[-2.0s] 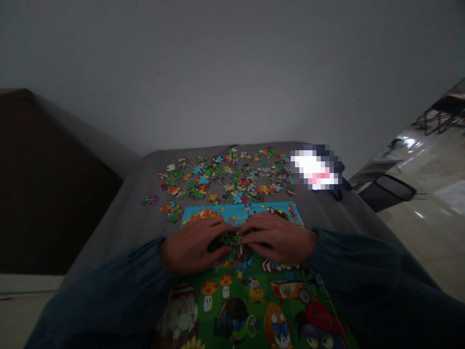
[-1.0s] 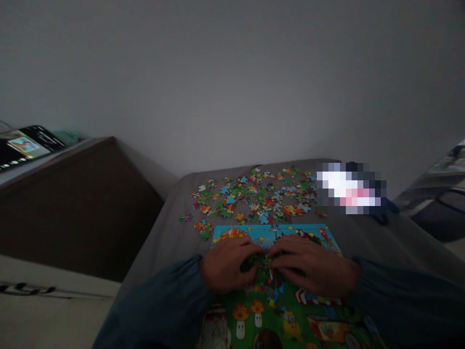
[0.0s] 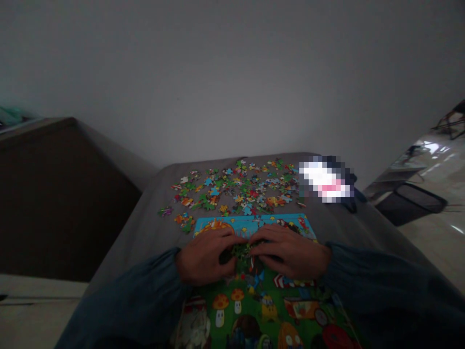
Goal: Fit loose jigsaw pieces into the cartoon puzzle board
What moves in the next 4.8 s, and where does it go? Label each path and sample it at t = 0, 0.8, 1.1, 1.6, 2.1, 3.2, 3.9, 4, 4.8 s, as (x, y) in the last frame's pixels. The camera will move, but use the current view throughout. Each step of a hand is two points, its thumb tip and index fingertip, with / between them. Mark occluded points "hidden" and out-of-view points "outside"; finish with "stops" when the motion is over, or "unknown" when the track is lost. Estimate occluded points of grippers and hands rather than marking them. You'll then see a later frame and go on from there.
green peashooter jigsaw section: (242, 252) (242, 253) (237, 247) (237, 248) (241, 255) (242, 264) stops
left hand: (236, 261)/(251, 244) (243, 267)/(249, 242) (238, 256)/(244, 238) (240, 258)/(245, 242) (237, 247)/(241, 237) (234, 252)/(240, 231) (235, 241)/(243, 224) (235, 246)/(245, 231) (229, 256)/(238, 249)
right hand: (261, 258)/(248, 257) (261, 253)/(250, 253) (264, 248)/(254, 247) (264, 247)/(253, 244) (256, 245)/(258, 246) (256, 263)/(243, 254) (259, 283)/(243, 274) (260, 284)/(244, 277) (256, 275)/(250, 263)

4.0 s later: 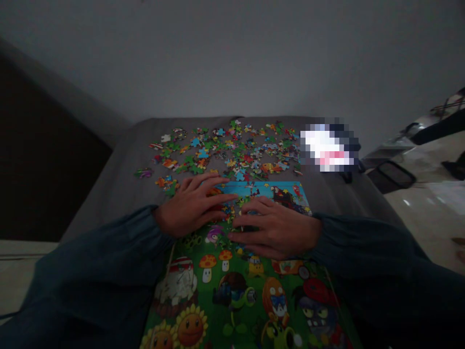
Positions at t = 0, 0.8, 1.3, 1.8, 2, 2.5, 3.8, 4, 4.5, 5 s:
left hand: (223, 212)/(234, 197) (216, 221)/(225, 215) (216, 214)/(228, 210) (217, 212)/(230, 208) (216, 208)/(227, 202) (221, 217)/(232, 208) (228, 215)/(239, 206) stops
right hand: (247, 247)/(231, 240) (243, 239)/(238, 228) (246, 230)/(243, 221) (248, 213)/(237, 207) (246, 213)/(239, 205) (259, 215)/(244, 208) (249, 234)/(251, 220) (252, 234)/(245, 226) (250, 231)/(245, 219) (247, 233)/(252, 220)

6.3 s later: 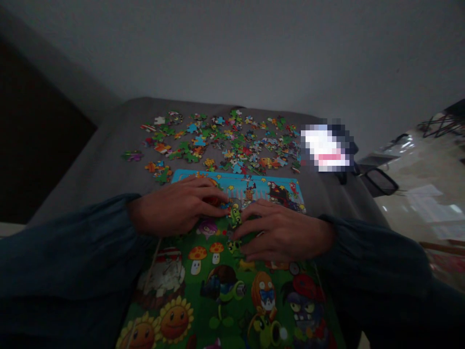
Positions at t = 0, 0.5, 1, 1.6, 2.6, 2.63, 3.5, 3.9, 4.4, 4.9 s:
green peashooter jigsaw section: (234, 217) (235, 221) (235, 221) (234, 219) (239, 234) (239, 234) (240, 233) stops
blue and yellow jigsaw piece: (227, 207) (227, 209) (228, 209) (227, 208) (235, 215) (235, 215) (233, 212) stops
left hand: (203, 208)/(231, 218) (202, 206)/(223, 216) (206, 207)/(225, 214) (208, 206)/(225, 214) (213, 217)/(241, 230) (213, 218)/(242, 229) (209, 216)/(241, 227) (208, 207)/(239, 216) (216, 200)/(215, 185) (215, 199)/(218, 184)
right hand: (248, 261)/(243, 255) (250, 238)/(243, 231) (252, 230)/(236, 220) (248, 240)/(240, 228) (261, 234)/(254, 224) (260, 235)/(253, 223) (253, 237)/(248, 219) (256, 229)/(247, 213) (259, 212)/(252, 210) (257, 210)/(246, 205)

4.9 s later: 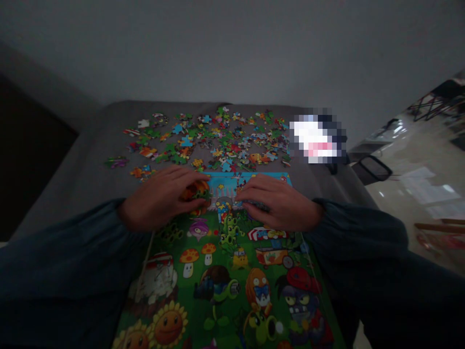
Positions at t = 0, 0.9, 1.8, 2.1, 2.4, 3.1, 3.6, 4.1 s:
left hand: (205, 200)/(207, 185) (198, 205)/(206, 193) (222, 216)/(233, 216) (219, 217)/(228, 221) (209, 205)/(218, 203) (213, 213)/(223, 213) (213, 221)/(225, 222) (214, 222)/(225, 223)
right hand: (246, 207)/(236, 203) (246, 209)/(238, 209) (248, 242)/(246, 235) (247, 245)/(244, 241) (248, 241)/(237, 237) (249, 256)/(245, 243) (247, 253)/(246, 232) (240, 255)/(237, 231)

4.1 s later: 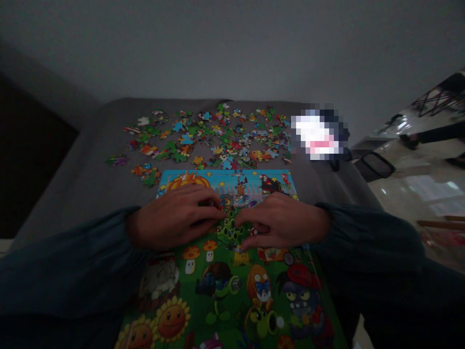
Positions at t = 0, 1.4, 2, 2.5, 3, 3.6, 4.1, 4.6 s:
green peashooter jigsaw section: (230, 231) (214, 224) (157, 234) (146, 246) (144, 252) (146, 246) (160, 238) (160, 238)
blue and yellow jigsaw piece: hidden (209, 211) (156, 208) (160, 203) stops
left hand: (215, 220)/(225, 221) (223, 239)/(224, 207) (158, 238)/(164, 199) (172, 228)/(169, 192) (169, 232)/(168, 194) (171, 225)/(168, 191) (167, 180)/(163, 173) (183, 143)/(185, 133)
right hand: (241, 253)/(238, 229) (233, 226)/(229, 222) (239, 215)/(232, 221) (238, 217)/(232, 223) (238, 219)/(231, 224) (238, 219)/(230, 223) (241, 188)/(232, 178) (234, 183)/(224, 170)

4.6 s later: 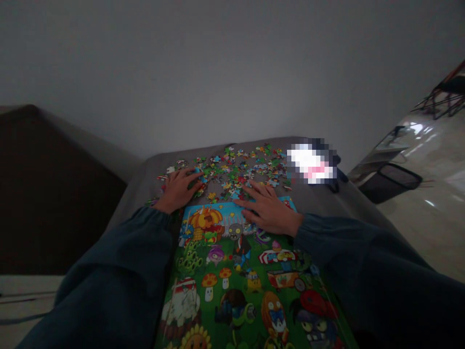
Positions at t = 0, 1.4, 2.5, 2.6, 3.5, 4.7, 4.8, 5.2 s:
orange and green jigsaw piece: hidden hidden hidden hidden hidden (203, 203) (212, 213) (232, 230)
left hand: (201, 182)/(202, 173) (217, 243)/(220, 231) (220, 240)/(223, 231) (221, 244)/(224, 232) (222, 224)/(220, 227) (210, 204)/(211, 196) (216, 217)/(219, 207) (224, 233)/(231, 229)
right hand: (244, 212)/(235, 201) (255, 227)/(250, 219) (253, 222)/(244, 216) (253, 222)/(244, 217) (253, 224)/(244, 219) (252, 226)/(242, 221) (252, 229)/(240, 224) (251, 238)/(240, 235)

